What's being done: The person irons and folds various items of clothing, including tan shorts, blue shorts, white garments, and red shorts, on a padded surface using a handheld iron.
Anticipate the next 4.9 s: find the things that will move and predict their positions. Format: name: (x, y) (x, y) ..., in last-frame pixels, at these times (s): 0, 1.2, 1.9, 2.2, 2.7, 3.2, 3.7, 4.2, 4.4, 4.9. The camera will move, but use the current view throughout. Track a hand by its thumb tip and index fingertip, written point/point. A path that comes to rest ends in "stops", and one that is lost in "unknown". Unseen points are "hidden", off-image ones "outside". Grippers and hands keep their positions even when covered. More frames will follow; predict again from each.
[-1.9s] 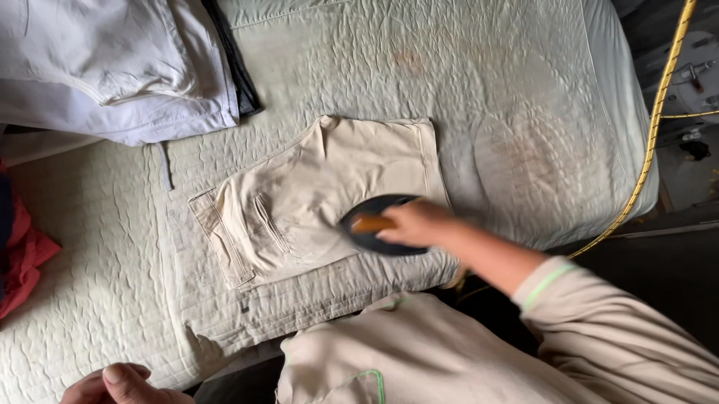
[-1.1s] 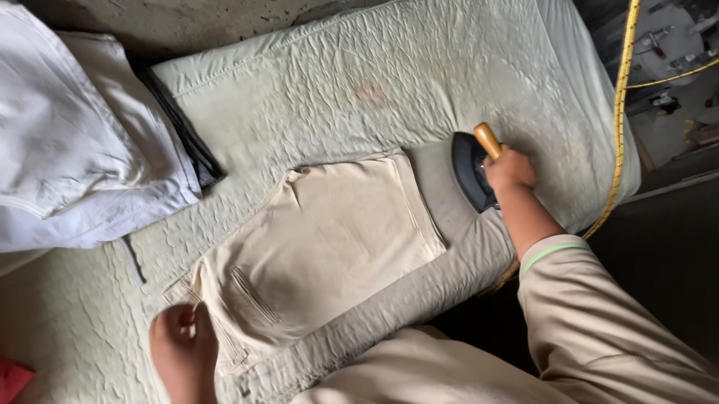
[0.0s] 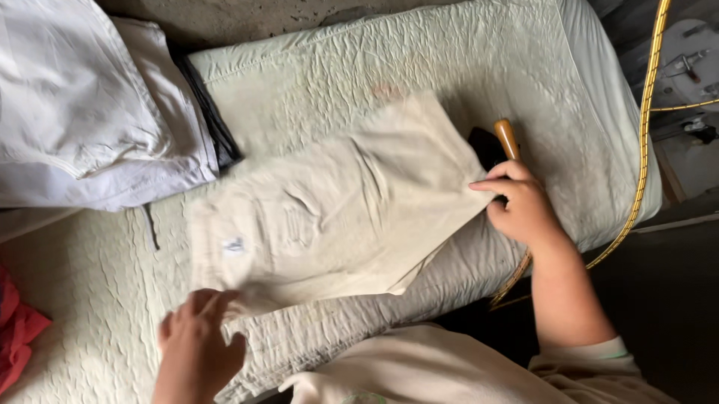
black iron with wooden handle: (497, 151) (310, 222) (409, 161) (299, 271) (430, 220) (281, 248) (478, 176) (496, 162) stops
tan shorts: (343, 213) (337, 242) (337, 229) (337, 229) (337, 229) (337, 229) (337, 229) (352, 224) (352, 232) (98, 103)
left hand: (237, 348)/(241, 302) (244, 326)/(242, 327) (222, 346)/(214, 350) (168, 374)/(160, 385) (164, 391)/(152, 401) unknown
right hand: (499, 203)/(474, 191) (301, 218)/(309, 224) (398, 138)/(409, 143) (292, 291)/(294, 280) (419, 209)/(420, 199) (263, 260)/(271, 264) (482, 168)/(489, 162) (442, 202)/(463, 188) (443, 211)/(448, 203) (294, 93)/(282, 41)

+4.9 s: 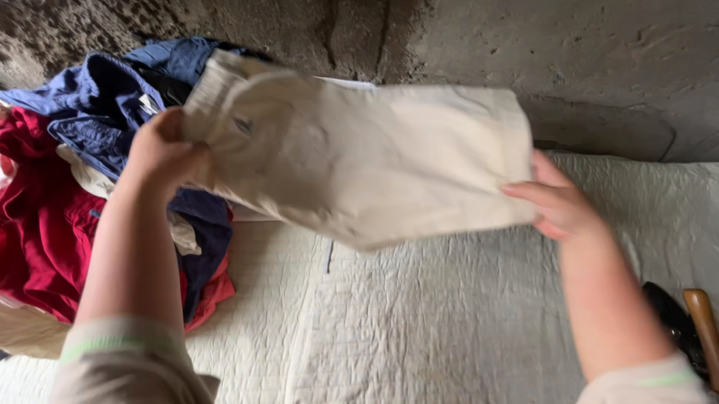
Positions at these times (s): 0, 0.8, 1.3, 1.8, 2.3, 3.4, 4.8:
tan shorts: (359, 157) (307, 137) stops
blue drawstring shorts: (107, 123) (50, 144) (443, 337) (479, 329) (459, 329) outside (715, 278)
red shorts: (45, 224) (45, 224) (45, 224) (271, 311) (270, 252) (214, 320) (214, 320)
cream elastic-waist shorts: (92, 180) (92, 180) (92, 180) (92, 180) (283, 284) (261, 289) (261, 289)
left hand: (199, 165)/(203, 127) (11, 164)/outside outside/(521, 395) (286, 308)/(270, 306) (255, 280)/(233, 274) outside (652, 366)/(603, 345)
right hand: (505, 196)/(504, 154) (490, 310)/(488, 296) (503, 337)/(489, 298) (617, 357)/(606, 334) (572, 374)/(581, 372) outside unknown

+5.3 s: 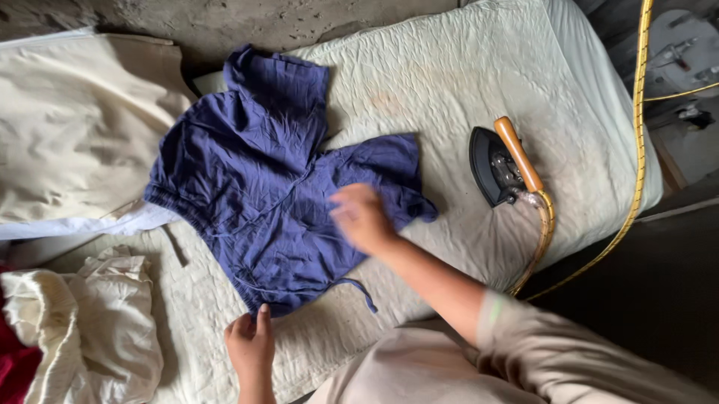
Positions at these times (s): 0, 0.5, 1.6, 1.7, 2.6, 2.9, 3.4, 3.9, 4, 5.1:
blue drawstring shorts: (281, 185) (296, 198) (317, 225) (317, 225) (317, 225) (317, 225) (317, 225) (335, 216) (333, 214) (542, 237)
left hand: (267, 314)/(261, 339) (259, 337)/(259, 349) (322, 290)/(294, 266) stops
right hand: (339, 217)/(337, 212) (457, 209)/(454, 204) (402, 235)/(403, 214) (397, 227)/(398, 196) (396, 225)/(402, 190) (396, 225)/(402, 191) (396, 226)/(402, 192) (321, 319)/(305, 288) (330, 297)/(318, 275) (598, 179)/(595, 152)

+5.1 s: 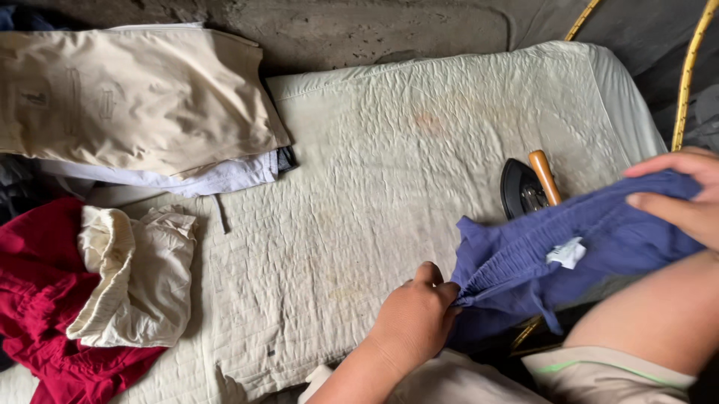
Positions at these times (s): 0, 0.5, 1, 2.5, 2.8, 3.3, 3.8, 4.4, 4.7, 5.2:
blue drawstring shorts: (567, 252) (472, 242) (416, 254) (405, 247) (414, 245) (572, 270) (371, 233) (376, 239) (399, 217) (589, 204)
left hand: (461, 322)/(450, 311) (403, 293)/(398, 296) (372, 284)/(364, 283) (344, 295)/(334, 293) (361, 320)/(350, 315) (371, 349)/(361, 340) unknown
right hand: (629, 205)/(628, 179) (529, 249)/(517, 218) (458, 203)/(446, 190) (462, 202)/(459, 198) (481, 217)/(482, 218) unknown

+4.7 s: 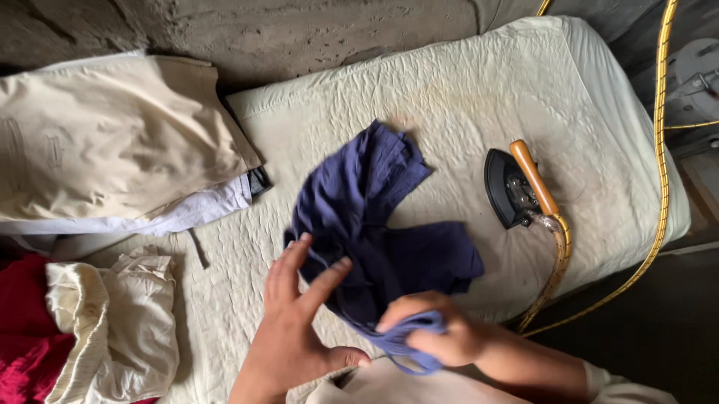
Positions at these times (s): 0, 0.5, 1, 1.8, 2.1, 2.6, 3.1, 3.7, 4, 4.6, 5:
black iron with wooden handle: (517, 185) (517, 185) (517, 185) (517, 185) (517, 185) (517, 185) (507, 181) (391, 260) (299, 276) (413, 250) (428, 199)
blue drawstring shorts: (371, 241) (559, 219) (409, 227) (338, 236) (349, 242) (349, 242) (349, 242) (342, 243) (340, 239) (341, 250) (338, 250)
left hand: (368, 362)/(345, 277) (447, 167)/(438, 158) (284, 206)/(281, 181) (276, 298)/(239, 303) (298, 316)/(273, 295) (346, 268)/(304, 233) (355, 299)/(330, 268) (282, 365)/(277, 367) (271, 371)/(266, 370) (268, 361)/(265, 362) (267, 364)/(266, 361)
right hand: (406, 338)/(386, 330) (663, 210)/(669, 185) (373, 357)/(350, 329) (469, 257)/(478, 253) (460, 231)/(477, 226) (419, 228)/(426, 200) (488, 202)/(503, 170) (383, 266)/(400, 263) (286, 288)/(304, 276) (406, 244)/(423, 239) (410, 189)/(420, 197)

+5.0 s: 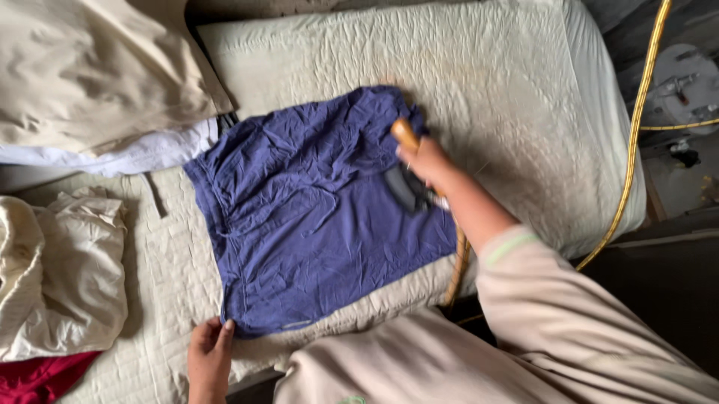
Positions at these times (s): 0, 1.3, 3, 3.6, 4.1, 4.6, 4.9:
black iron with wooden handle: (413, 168) (369, 229) (224, 263) (405, 216) (366, 260) (377, 240) (367, 179)
left hand: (231, 323)/(230, 321) (183, 389)/(185, 403) unknown
right hand: (396, 156)/(405, 166) (343, 215)/(365, 229) (201, 287)/(218, 265) (396, 218)/(415, 216) (346, 281)/(360, 273) (361, 247)/(377, 240) (354, 170)/(371, 170)

